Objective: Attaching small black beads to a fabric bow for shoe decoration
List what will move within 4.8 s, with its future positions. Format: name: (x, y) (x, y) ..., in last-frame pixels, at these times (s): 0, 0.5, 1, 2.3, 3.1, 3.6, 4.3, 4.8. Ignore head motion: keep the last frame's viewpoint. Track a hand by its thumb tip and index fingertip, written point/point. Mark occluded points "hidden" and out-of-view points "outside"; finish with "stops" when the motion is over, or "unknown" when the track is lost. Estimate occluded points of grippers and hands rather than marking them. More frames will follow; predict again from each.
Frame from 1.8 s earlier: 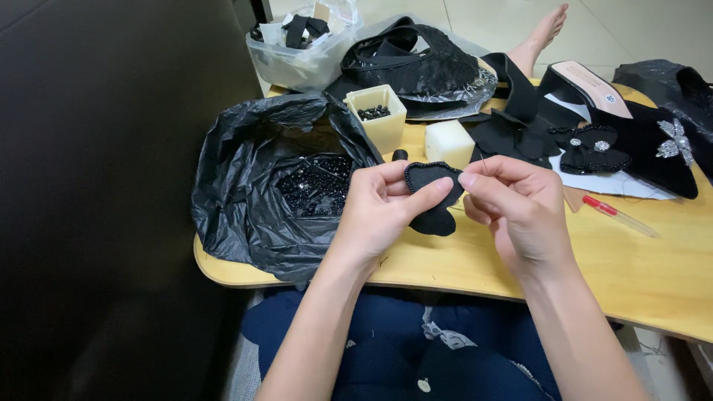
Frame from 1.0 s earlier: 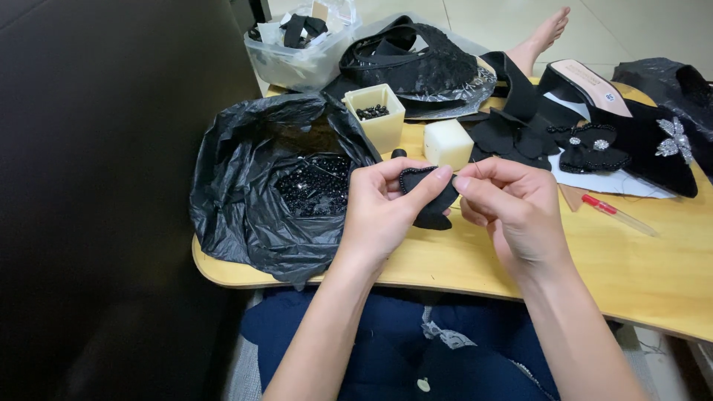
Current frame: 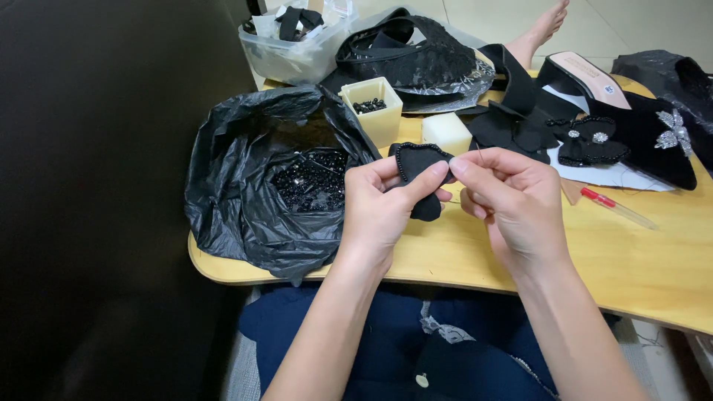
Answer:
black fabric bow with beaded edge: (423, 180) (428, 185) (428, 184) (440, 190) stops
thin sewing needle with black thread: (450, 160) (466, 159) (463, 160) (469, 163) stops
left hand: (447, 167)/(436, 166) (443, 172)/(448, 169) (446, 165)/(448, 168) (454, 175)/(458, 178) (456, 174)/(457, 176) (457, 177)/(459, 178) (458, 176)/(458, 184) (459, 177)/(461, 184)
right hand: (456, 164)/(457, 160) (484, 153)/(473, 154) (478, 159)/(469, 154) (472, 172)/(473, 167) (469, 175)/(471, 165) (471, 175)/(470, 166) (466, 179)/(465, 171) (465, 181)/(466, 170)

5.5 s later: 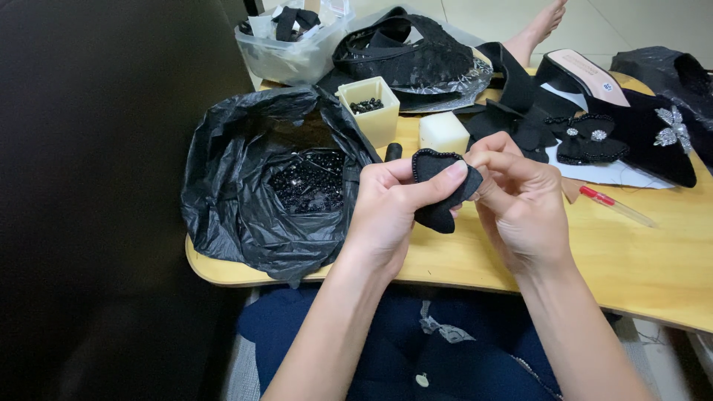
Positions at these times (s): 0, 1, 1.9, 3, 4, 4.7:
black fabric bow with beaded edge: (441, 189) (426, 183) (419, 186) (220, 162) (416, 218) (416, 218)
thin sewing needle with black thread: (468, 162) (459, 157) (439, 163) (591, 124) (440, 145) (332, 204)
left hand: (457, 173)/(458, 179) (439, 162)/(444, 170) (434, 170)/(434, 175) (231, 150)/(231, 164) (297, 173)/(298, 162) (292, 204)/(286, 185)
right hand: (463, 175)/(465, 161) (466, 166)/(465, 143) (444, 174)/(447, 156) (596, 129)/(595, 132) (446, 152)/(441, 147) (343, 210)/(339, 201)

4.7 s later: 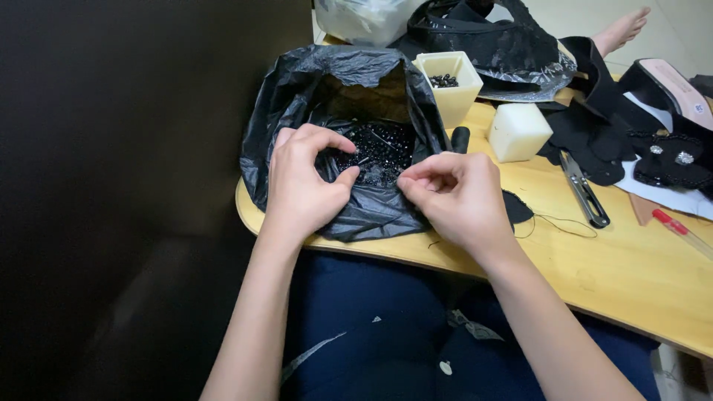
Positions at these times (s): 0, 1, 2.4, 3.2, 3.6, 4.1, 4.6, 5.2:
thin sewing needle with black thread: (396, 182) (380, 185) (372, 183) (375, 171) (379, 167) (383, 165) (376, 167) (359, 177)
right hand: (405, 190)/(403, 180) (395, 195)/(387, 187) (386, 192)/(372, 178) (388, 180)/(381, 175) (391, 175)/(385, 171) (399, 175)/(390, 169) (391, 176)/(383, 170) (375, 184)/(367, 185)

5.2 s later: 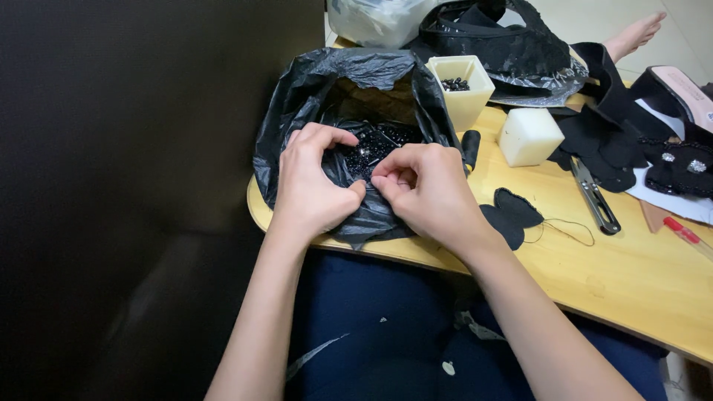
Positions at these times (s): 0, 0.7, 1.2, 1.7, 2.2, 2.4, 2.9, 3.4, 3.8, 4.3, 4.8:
right hand: (385, 184)/(377, 184) (380, 183)/(370, 177) (379, 181)/(369, 173) (380, 182)/(372, 174) (379, 182)/(371, 177) (377, 181)/(363, 168) (377, 182)/(363, 177) (376, 181)/(364, 177) (376, 181)/(364, 180) (379, 180)/(368, 177) (382, 179)/(372, 176)

